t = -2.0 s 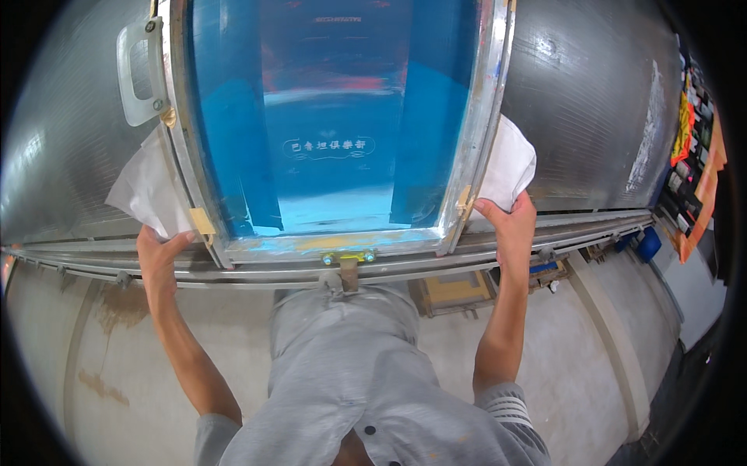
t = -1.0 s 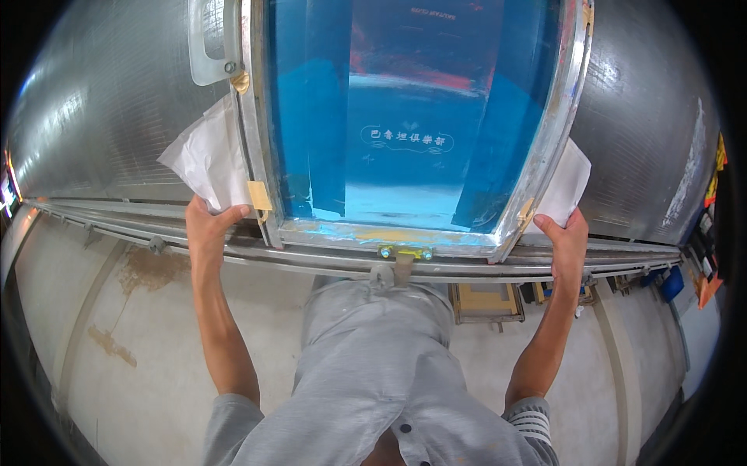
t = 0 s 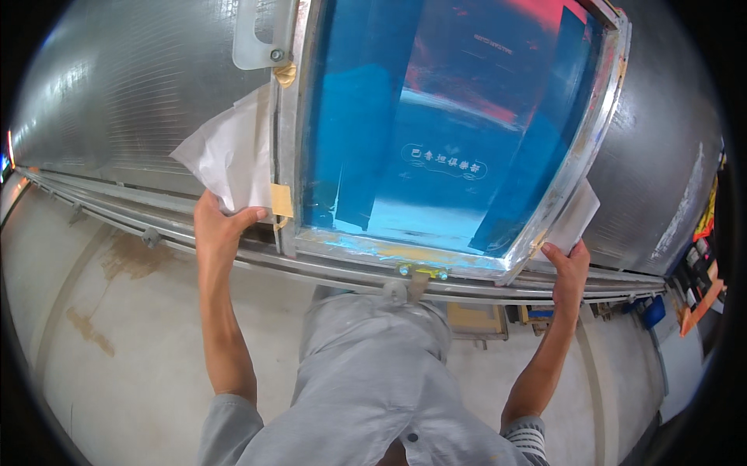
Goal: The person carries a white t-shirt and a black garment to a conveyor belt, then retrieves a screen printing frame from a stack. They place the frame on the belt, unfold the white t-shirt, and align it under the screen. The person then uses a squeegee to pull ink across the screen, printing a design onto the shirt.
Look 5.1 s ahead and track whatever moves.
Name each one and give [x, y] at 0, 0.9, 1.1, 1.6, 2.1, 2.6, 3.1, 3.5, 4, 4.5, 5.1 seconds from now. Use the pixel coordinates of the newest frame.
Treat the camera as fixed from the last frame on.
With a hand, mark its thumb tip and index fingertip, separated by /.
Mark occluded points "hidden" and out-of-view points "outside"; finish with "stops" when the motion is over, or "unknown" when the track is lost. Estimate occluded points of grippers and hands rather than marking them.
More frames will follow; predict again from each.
blue screen printing frame: [455, 123] [455, 123] [455, 123] [455, 123] [455, 123] [455, 123] [455, 123] [455, 123] [540, 153] [635, 223] [633, 211]
white paper shirt pattern: [423, 172] [421, 173] [421, 173] [423, 174] [423, 173] [426, 176] [434, 181] [409, 174] [388, 161] [406, 163] [401, 163]
left hand: [261, 211]/[244, 181] [258, 211]/[240, 181] [258, 210]/[240, 181] [254, 214]/[244, 187] [252, 212]/[246, 187] [256, 211]/[247, 194] [252, 202]/[234, 180] [224, 180]/[192, 164] [236, 166]/[193, 147] [249, 167]/[205, 144] [232, 167]/[199, 149]
right hand: [546, 246]/[555, 227] [543, 249]/[552, 228] [543, 249]/[552, 228] [545, 249]/[554, 229] [541, 246]/[553, 226] [544, 250]/[554, 229] [570, 210]/[590, 191] [550, 214]/[573, 207] [586, 244]/[600, 242] [640, 290]/[645, 291] [637, 261]/[640, 260]

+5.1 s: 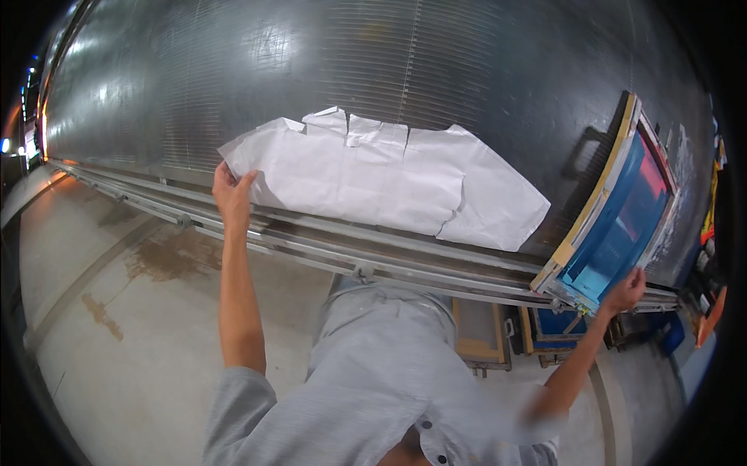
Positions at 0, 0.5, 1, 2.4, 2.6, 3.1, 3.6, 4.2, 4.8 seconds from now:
left hand: [255, 171]/[234, 157] [251, 169]/[235, 156] [253, 167]/[235, 155] [255, 168]/[234, 154] [255, 167]/[234, 154] [282, 170]/[249, 151] [417, 207]/[403, 157] [423, 191]/[407, 144] [416, 185]/[413, 146]
right hand: [633, 268]/[638, 268] [450, 209]/[456, 210] [452, 209]/[453, 220] [451, 208]/[452, 222] [451, 208]/[452, 222] [451, 208]/[451, 221] [451, 208]/[451, 221] [450, 209]/[452, 218] [426, 179]/[419, 154]

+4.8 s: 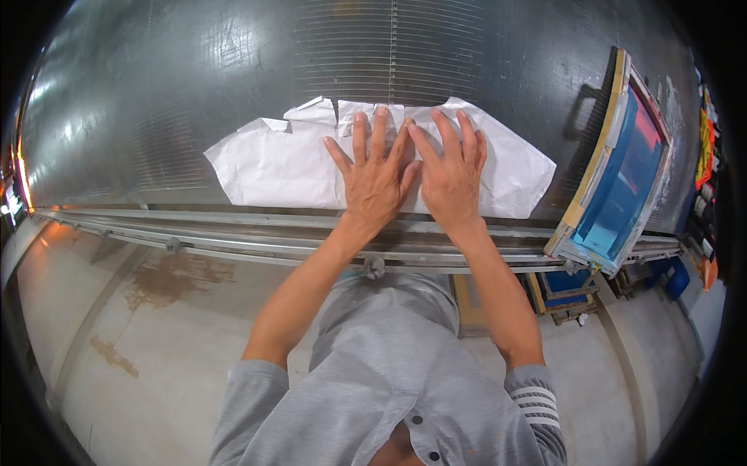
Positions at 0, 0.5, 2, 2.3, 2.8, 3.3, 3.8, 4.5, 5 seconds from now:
blue screen printing frame: [621, 172] [621, 172] [396, 114] [391, 110] [392, 107] [393, 110] [394, 111] [396, 116] [398, 116]
left hand: [416, 165]/[407, 124] [420, 160]/[407, 118] [292, 172]/[274, 151] [289, 164]/[267, 143] [290, 167]/[261, 145] [423, 204]/[401, 150] [426, 202]/[402, 146] [440, 192]/[404, 139] [434, 209]/[411, 149]
right hand: [428, 157]/[418, 131] [536, 146]/[546, 124] [500, 176]/[519, 165] [493, 173]/[516, 164] [491, 173]/[515, 163] [492, 175]/[514, 166] [491, 178]/[513, 168] [494, 181]/[516, 169] [504, 186]/[521, 171]

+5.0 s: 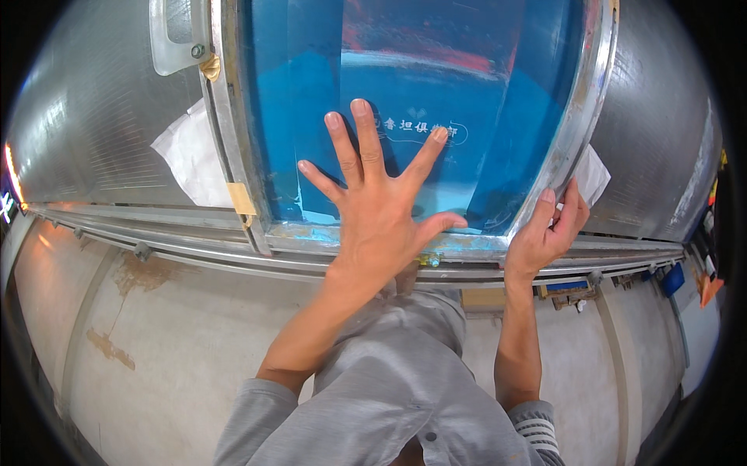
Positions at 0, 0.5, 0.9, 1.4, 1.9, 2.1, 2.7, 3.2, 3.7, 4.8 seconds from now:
blue screen printing frame: [423, 84] [420, 79] [424, 69] [423, 59] [417, 57] [437, 57] [680, 189] [641, 170] [675, 213] [675, 213]
left hand: [463, 217]/[438, 134] [464, 217]/[438, 133] [449, 222]/[426, 139] [411, 242]/[377, 173] [403, 236]/[373, 173] [368, 225]/[321, 174] [467, 159]/[422, 101] [459, 141]/[409, 85] [454, 148]/[420, 85] [431, 172]/[410, 107]
right hand: [551, 193]/[571, 176] [549, 189]/[568, 174] [537, 174]/[564, 168] [530, 167]/[557, 160] [528, 164]/[556, 157] [549, 177]/[575, 171] [679, 283]/[685, 284] [651, 238]/[655, 237] [665, 183]/[674, 175] [433, 82]/[435, 72]

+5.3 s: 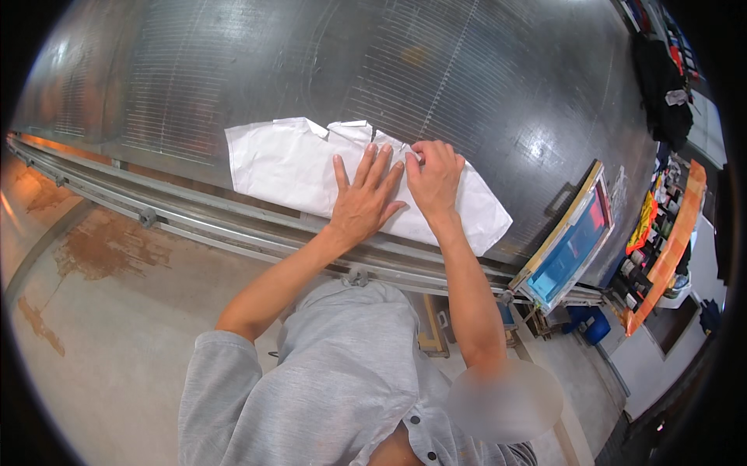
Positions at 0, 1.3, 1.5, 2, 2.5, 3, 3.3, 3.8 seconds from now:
blue screen printing frame: [571, 247] [571, 247] [571, 247] [571, 247] [561, 234] [559, 231] [560, 202] [543, 206]
right hand: [413, 156]/[415, 151] [429, 169]/[432, 157] [416, 170]/[420, 155] [479, 195]/[493, 183] [558, 290]/[566, 296] [562, 282]/[562, 282] [569, 258]/[568, 258] [546, 249]/[555, 247]

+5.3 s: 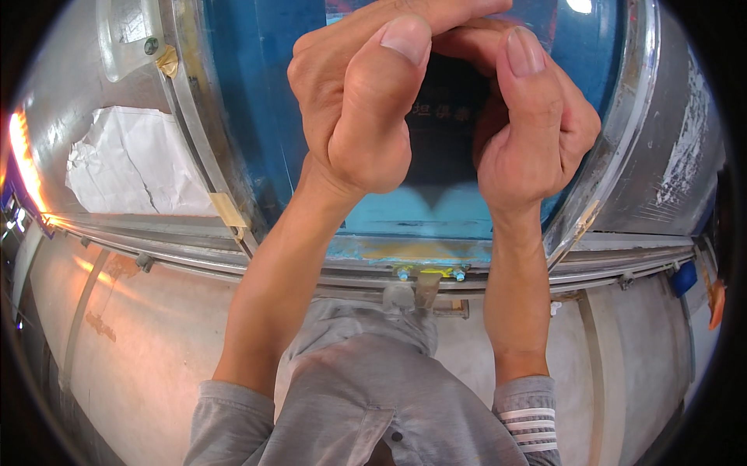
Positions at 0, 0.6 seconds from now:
left hand: [391, 25]/outside [412, 17]/[484, 1]
right hand: [516, 48]/[454, 35] [505, 30]/[462, 23]

